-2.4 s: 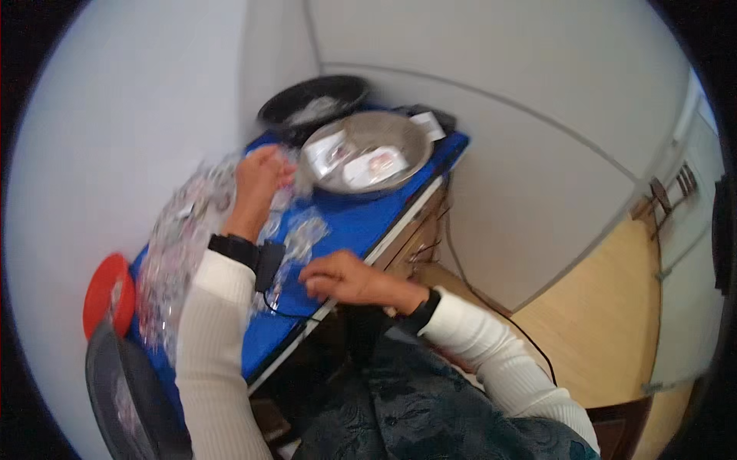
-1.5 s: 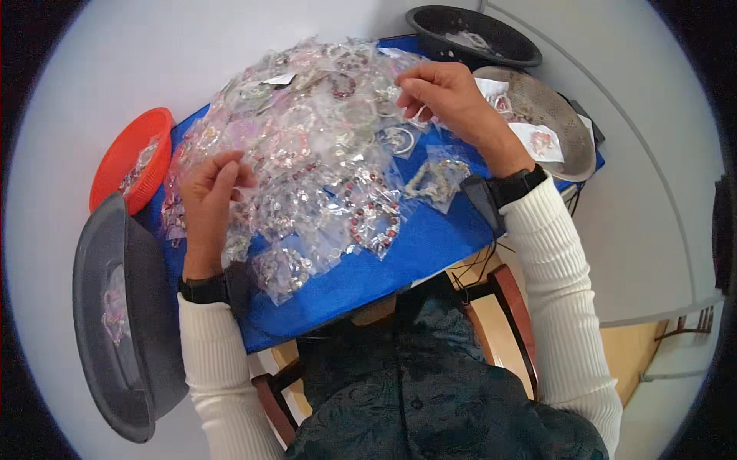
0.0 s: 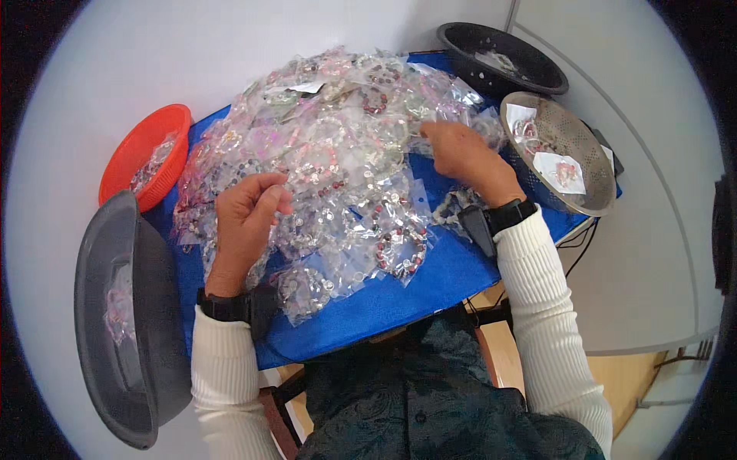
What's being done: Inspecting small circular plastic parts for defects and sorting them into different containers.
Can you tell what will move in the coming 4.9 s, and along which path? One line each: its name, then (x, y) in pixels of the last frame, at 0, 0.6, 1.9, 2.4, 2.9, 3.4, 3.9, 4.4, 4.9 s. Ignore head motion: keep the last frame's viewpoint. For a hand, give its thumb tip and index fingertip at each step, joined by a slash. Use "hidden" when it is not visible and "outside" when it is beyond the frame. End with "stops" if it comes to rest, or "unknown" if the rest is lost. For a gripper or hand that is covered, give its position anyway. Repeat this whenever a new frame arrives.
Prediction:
silver bangle in clear bag: hidden (367, 180) (251, 168) (255, 167) (213, 152) (169, 136) (185, 146) (220, 152) (260, 163)
bunch of bagged bracelets: hidden (339, 128) (329, 142) (296, 128) (277, 98) (265, 153) (265, 153) (279, 152) (282, 130)
left hand: (273, 188)/(282, 181) (322, 200)/(327, 175) (237, 174)/(242, 182) (245, 175)/(248, 183) (251, 108)/(264, 99) (167, 146)/(175, 145) (179, 156)/(181, 151) (210, 158)/(215, 156) (247, 159)/(255, 149)
right hand: (441, 146)/(424, 135) (367, 157)/(354, 152) (364, 110)/(352, 118) (303, 119)/(291, 133) (279, 84)/(278, 79) (313, 64)/(306, 52) (341, 270)/(297, 260) (335, 152)/(313, 141) (312, 155)/(314, 159)

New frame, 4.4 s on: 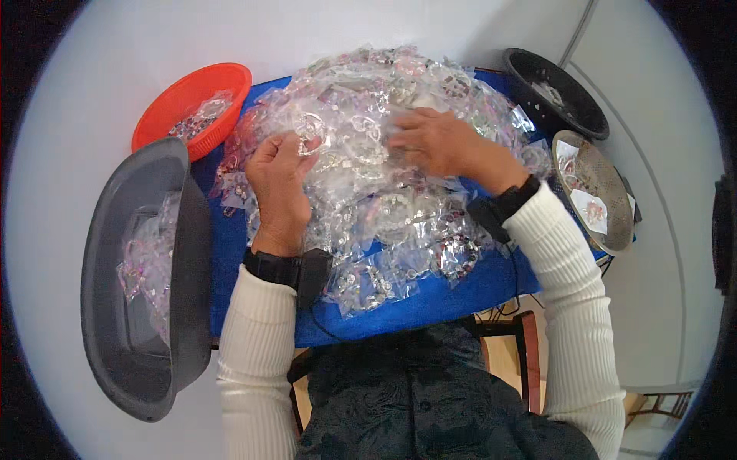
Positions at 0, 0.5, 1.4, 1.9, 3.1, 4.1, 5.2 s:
silver bangle in clear bag: (305, 130) (349, 151) (396, 153) (388, 145) (413, 148) (406, 152) (418, 192)
bunch of bagged bracelets: (366, 144) (380, 126) hidden hidden hidden hidden hidden
left hand: (298, 134)/(302, 133) (341, 144)/(349, 136) (379, 169)/(384, 178) (363, 152)/(372, 158) (376, 164)/(383, 173) (373, 163)/(379, 178) (392, 173)/(396, 190)
right hand: (413, 155)/(394, 140) (403, 155)/(401, 159) (428, 145)/(424, 165) (423, 154)/(421, 170) (446, 130)/(440, 143) (442, 139)/(436, 152) (431, 152)/(422, 162)

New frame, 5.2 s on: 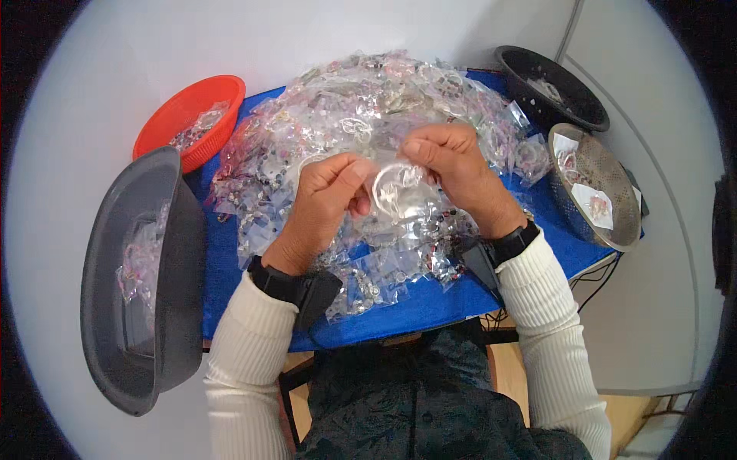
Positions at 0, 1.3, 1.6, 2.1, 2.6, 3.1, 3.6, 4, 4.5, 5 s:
silver bangle in clear bag: (398, 190) (377, 139) (375, 134) (364, 137) (348, 142) (506, 143) (607, 177) (586, 197) (582, 203) (599, 209)
right hand: (409, 146)/(403, 159) (421, 132)/(413, 144) (421, 127)/(412, 140) (416, 132)/(407, 144) (398, 146)/(401, 158) (386, 154)/(382, 139) (430, 139)/(435, 118) (445, 140)/(451, 120) (469, 136)/(477, 118) (491, 120)/(499, 102)

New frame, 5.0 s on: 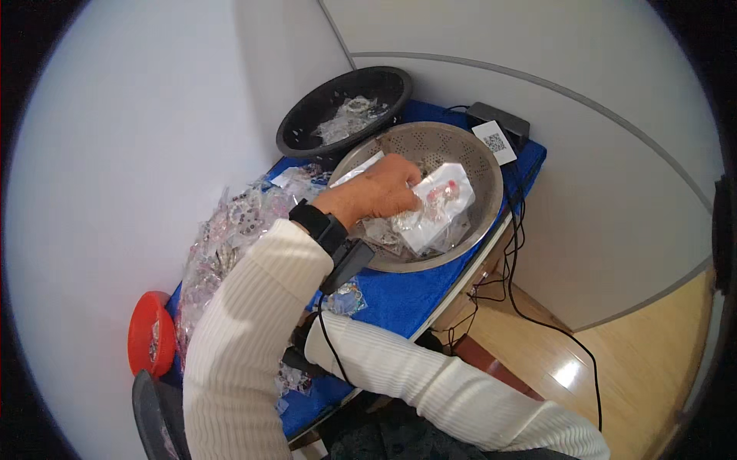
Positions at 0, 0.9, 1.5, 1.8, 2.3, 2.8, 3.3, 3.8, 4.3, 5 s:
silver bangle in clear bag: (435, 207) (413, 177) (399, 159) (410, 175) hidden hidden hidden hidden hidden hidden
pink bracelet on white card: (435, 206) (402, 161) (406, 148) (415, 153) (353, 107) (193, 331) (151, 411) (165, 420) (179, 429) (179, 429)
left hand: (412, 204)/(408, 190) (386, 154)/(385, 150) (381, 138)/(384, 137) (388, 143)/(390, 141) (310, 117)/(315, 124) (168, 370)/(170, 359) (133, 426)/(134, 420) (132, 402)/(135, 393) (214, 348)/(206, 336) (222, 355)/(216, 341)
right hand: (272, 233)/(266, 214) (336, 233)/(335, 214) (389, 227)/(391, 209) (419, 226)/(422, 210) (327, 256)/(322, 240) (245, 306)/(241, 299) (253, 301)/(256, 303) (247, 306)/(255, 306) (248, 297)/(249, 299) (251, 255)/(247, 249)

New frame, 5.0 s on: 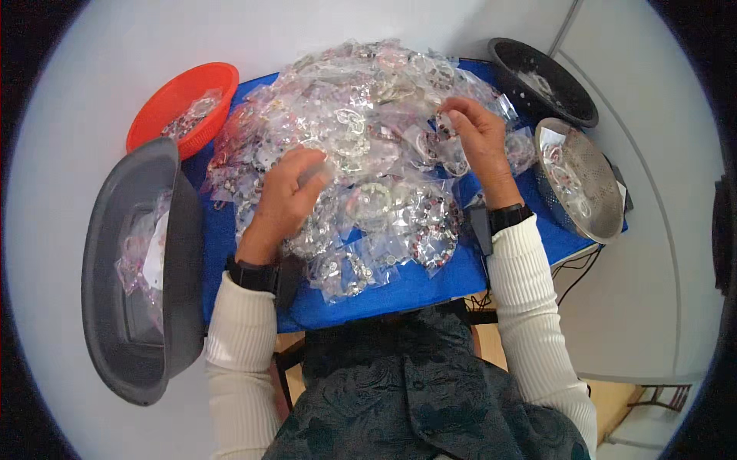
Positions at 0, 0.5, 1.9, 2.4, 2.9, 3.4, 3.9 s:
white bead bracelet in clear bag: hidden hidden (365, 181) (356, 164) (367, 138) (360, 156) (361, 163)
dark bead bracelet in clear bag: (450, 144) (451, 127) (451, 127) (451, 127) hidden hidden hidden
left hand: (320, 178)/(320, 158) (324, 185)/(321, 157) (339, 196)/(346, 162) (335, 169)/(336, 155) (341, 175)/(342, 162) (339, 174)/(346, 180) (340, 173)/(350, 170)
right hand: (451, 112)/(446, 102) (428, 145)/(425, 121) (387, 183)/(377, 173) (380, 179)/(367, 156) (400, 140)/(393, 150) (391, 155)/(388, 168) (388, 166)/(385, 175)

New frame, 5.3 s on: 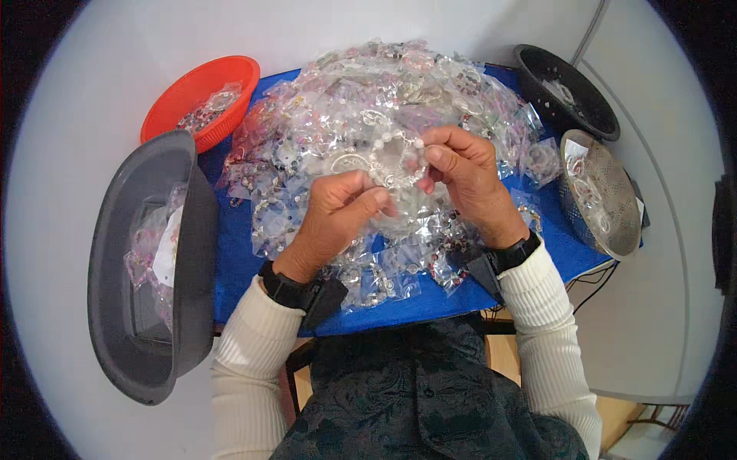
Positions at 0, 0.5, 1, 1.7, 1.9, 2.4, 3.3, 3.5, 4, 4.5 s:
white bead bracelet in clear bag: (398, 159) (396, 160) (392, 154) (398, 156) (406, 167) (408, 166) (400, 165) (398, 163) (387, 174) (387, 173)
left hand: (384, 195)/(385, 207) (378, 187)/(380, 199) (367, 179)/(373, 187) (374, 188)/(378, 192) (376, 193)/(381, 193) (374, 188)/(378, 185) (366, 180)/(375, 181) (361, 176)/(371, 179) (364, 178)/(372, 175) (360, 175)/(371, 164)
right hand: (433, 149)/(417, 141) (428, 154)/(417, 152) (428, 152)/(420, 157) (431, 150)/(419, 155) (432, 152)/(419, 150) (434, 150)/(423, 148) (437, 146)/(428, 154) (435, 146)/(429, 156) (423, 160)/(418, 169) (423, 159)/(419, 168)

